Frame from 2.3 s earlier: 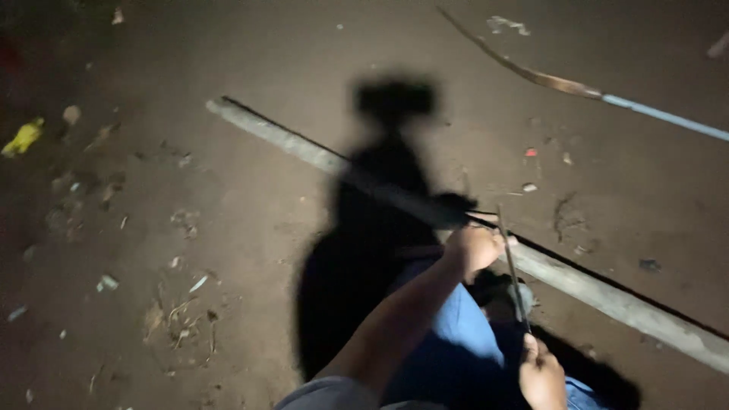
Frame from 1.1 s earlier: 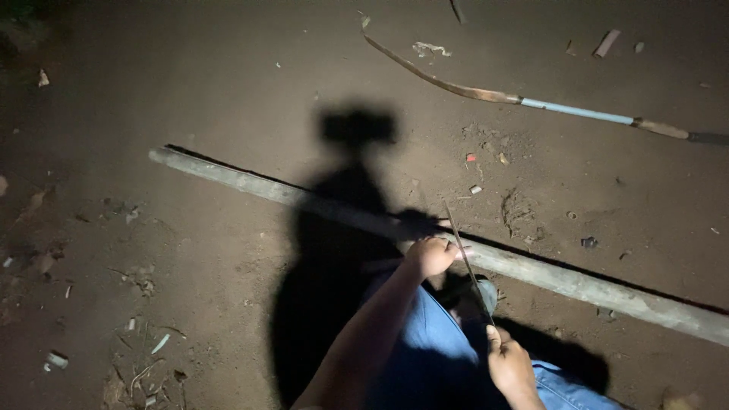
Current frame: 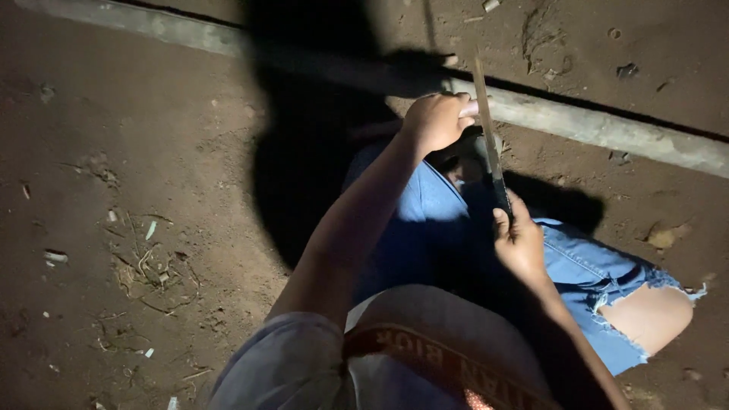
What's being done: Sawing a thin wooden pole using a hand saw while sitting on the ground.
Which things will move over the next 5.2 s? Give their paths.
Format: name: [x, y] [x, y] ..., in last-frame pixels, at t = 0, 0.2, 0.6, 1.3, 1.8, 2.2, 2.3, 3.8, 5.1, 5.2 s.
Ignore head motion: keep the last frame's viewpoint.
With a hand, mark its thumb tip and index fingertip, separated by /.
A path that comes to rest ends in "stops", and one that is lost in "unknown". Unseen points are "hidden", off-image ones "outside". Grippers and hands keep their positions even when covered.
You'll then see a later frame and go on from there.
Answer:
hand saw with black taped handle: [491, 142] [511, 138] [488, 130] [476, 122] [473, 130] [475, 126] [472, 128] [471, 134] [474, 149] [476, 145]
short pinkish stick: [421, 120] [426, 117] [420, 111] [412, 115] [408, 129] [410, 130] [400, 126] [413, 128] stops
left hand: [464, 122]/[462, 109] [469, 120]/[462, 108] [468, 116]/[466, 96] [454, 112]/[446, 106] [450, 126]/[441, 128] [448, 126]/[440, 127] [445, 125]/[438, 126] [469, 128]/[444, 129] [461, 135]/[445, 141] [463, 130]/[450, 138]
right hand: [498, 213]/[501, 194] [510, 211]/[518, 181] [501, 215]/[509, 182] [496, 207]/[495, 162] [497, 207]/[494, 164] [497, 202]/[496, 158] [497, 214]/[496, 166] [484, 211]/[488, 165] [478, 205]/[489, 164] [478, 208]/[490, 166]

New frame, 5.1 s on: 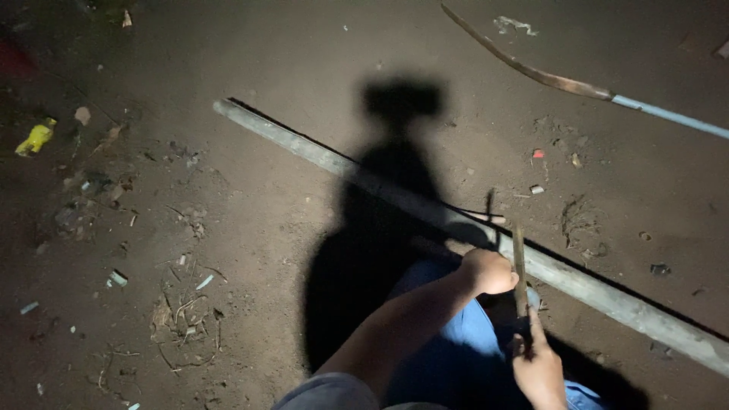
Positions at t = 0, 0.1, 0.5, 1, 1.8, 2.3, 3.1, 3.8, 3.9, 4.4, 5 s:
hand saw with black taped handle: [522, 290] [524, 288] [518, 272] [517, 272] [530, 268] [516, 287] [694, 313] outside outside outside outside
short pinkish stick: [467, 262] [468, 259] [469, 259] [467, 259] [477, 267] [467, 264] [556, 185] outside outside [679, 229] [604, 212]
left hand: [511, 275]/[494, 277] [512, 271]/[499, 275] [514, 269]/[502, 269] [515, 259]/[496, 266] [528, 276]/[508, 275] [511, 279]/[503, 273] [638, 193]/[630, 190] outside outside outside [714, 227]/[684, 208]
right hand: [520, 345]/[534, 309] [520, 350]/[535, 311] [520, 345]/[533, 301] [518, 345]/[530, 324] [535, 340]/[544, 317] [515, 350]/[528, 333] [619, 398]/[636, 382] outside outside outside outside/[677, 390]

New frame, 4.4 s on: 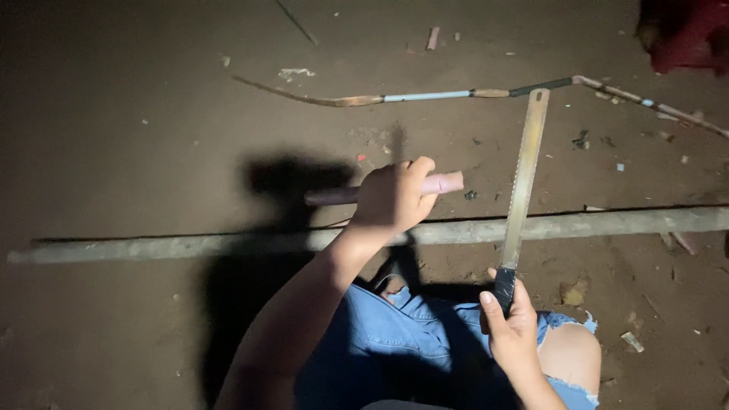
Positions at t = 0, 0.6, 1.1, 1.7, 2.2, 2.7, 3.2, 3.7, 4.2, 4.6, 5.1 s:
hand saw with black taped handle: [519, 205] [467, 217] [404, 279] [389, 290] [390, 292] [384, 288] [390, 294] [385, 284] [376, 282] [381, 288] [367, 283]
short pinkish stick: [385, 190] [353, 200] [339, 276] [334, 284] [328, 283] [325, 284] [338, 290] [337, 286] [330, 284] [332, 290] [318, 277]
left hand: [430, 186]/[424, 175] [402, 181]/[388, 177] [360, 267]/[362, 259] [366, 269]/[355, 267] [357, 272]/[353, 271] [353, 271]/[350, 273] [356, 260]/[351, 260] [368, 283]/[367, 282] [357, 275]/[347, 271] [361, 278]/[364, 271] [343, 277]/[337, 271]
right hand: [484, 298]/[489, 274] [461, 310]/[463, 287] [429, 336]/[427, 310] [418, 346]/[415, 311] [424, 350]/[414, 316] [421, 350]/[408, 315] [417, 350]/[405, 310] [416, 338]/[404, 298] [410, 343]/[399, 302] [405, 344]/[399, 302] [390, 340]/[384, 302]

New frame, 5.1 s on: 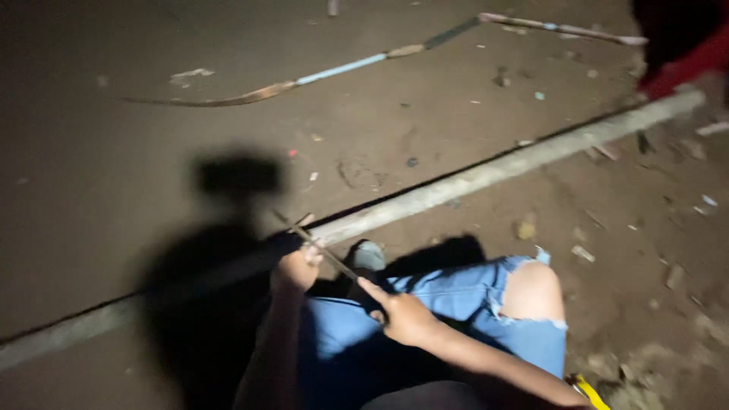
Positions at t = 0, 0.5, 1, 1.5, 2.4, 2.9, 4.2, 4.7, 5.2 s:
hand saw with black taped handle: [339, 265] [344, 258] [374, 254] [366, 253] [375, 239] [383, 238] [375, 236] [365, 240] [382, 239]
short pinkish stick: [292, 266] [303, 264] [326, 267] [308, 275] [326, 266] [326, 266] [326, 264] [320, 269] [319, 264]
left hand: [318, 260]/[310, 255] [325, 260]/[319, 252] [354, 254]/[346, 256] [334, 258]/[326, 262] [347, 258]/[348, 253] [349, 255]/[345, 254] [352, 259]/[345, 258] [349, 261]/[341, 261] [349, 254]/[340, 256]
right hand: [377, 315]/[362, 279] [376, 306]/[361, 270] [409, 302]/[397, 268] [412, 295]/[403, 274] [417, 282]/[406, 266] [423, 276]/[413, 263] [413, 280]/[411, 271] [403, 285]/[403, 277] [417, 271]/[411, 268]

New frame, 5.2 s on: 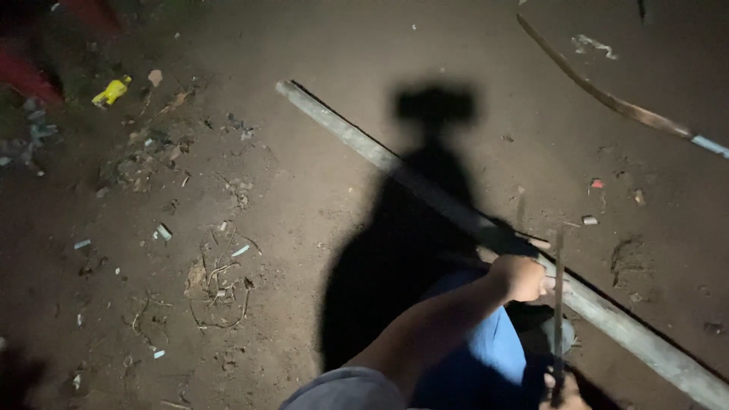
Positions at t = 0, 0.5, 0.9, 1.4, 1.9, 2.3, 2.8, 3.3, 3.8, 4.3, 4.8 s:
hand saw with black taped handle: [558, 313] [556, 306] [554, 302] [538, 303] [534, 317] [536, 318] [539, 315] [545, 306] [538, 311] [546, 308] [555, 297]
short pinkish stick: [505, 272] [501, 272] [502, 273] [488, 273] [484, 271] [484, 269] [483, 267] [490, 278] [490, 275] [489, 278] [497, 278]
left hand: [539, 296]/[527, 288] [531, 295]/[525, 289] [529, 292]/[523, 286] [524, 295]/[528, 289] [518, 293]/[508, 284] [521, 289]/[513, 284] [524, 286]/[516, 276] [529, 295]/[539, 294] [521, 292]/[511, 281] [528, 296]/[519, 286] [532, 299]/[535, 294]
right hand: [556, 373]/[554, 364] [549, 384]/[551, 366] [544, 373]/[547, 364] [533, 359]/[537, 352] [527, 371]/[529, 367] [528, 373]/[530, 371] [531, 375]/[533, 371] [533, 365]/[535, 366] [528, 369]/[531, 366] [537, 375]/[543, 375] [542, 361]/[551, 371]

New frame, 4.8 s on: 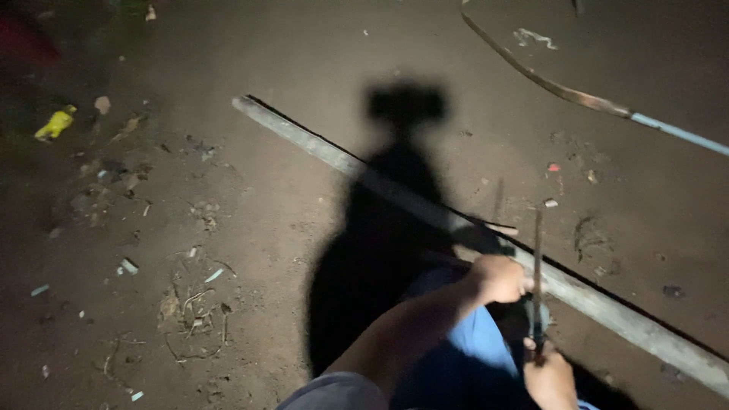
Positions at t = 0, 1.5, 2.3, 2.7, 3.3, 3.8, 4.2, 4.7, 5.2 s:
hand saw with black taped handle: [536, 285] [541, 302] [542, 318] [529, 301] [534, 309] [536, 310] [535, 307] [535, 299] [530, 312]
left hand: [515, 289]/[518, 283] [515, 288]/[509, 281] [525, 293]/[519, 287] [514, 282]/[504, 277] [518, 289]/[507, 283] [520, 289]/[511, 285] [516, 289]/[507, 285] [518, 297]/[506, 288] [516, 293]/[500, 285]
right hand: [529, 348]/[537, 357] [540, 367]/[539, 357] [533, 376]/[535, 365] [521, 360]/[521, 362] [529, 367]/[527, 371] [528, 369]/[527, 373] [526, 364]/[526, 372] [525, 361]/[526, 367] [526, 378]/[525, 363]

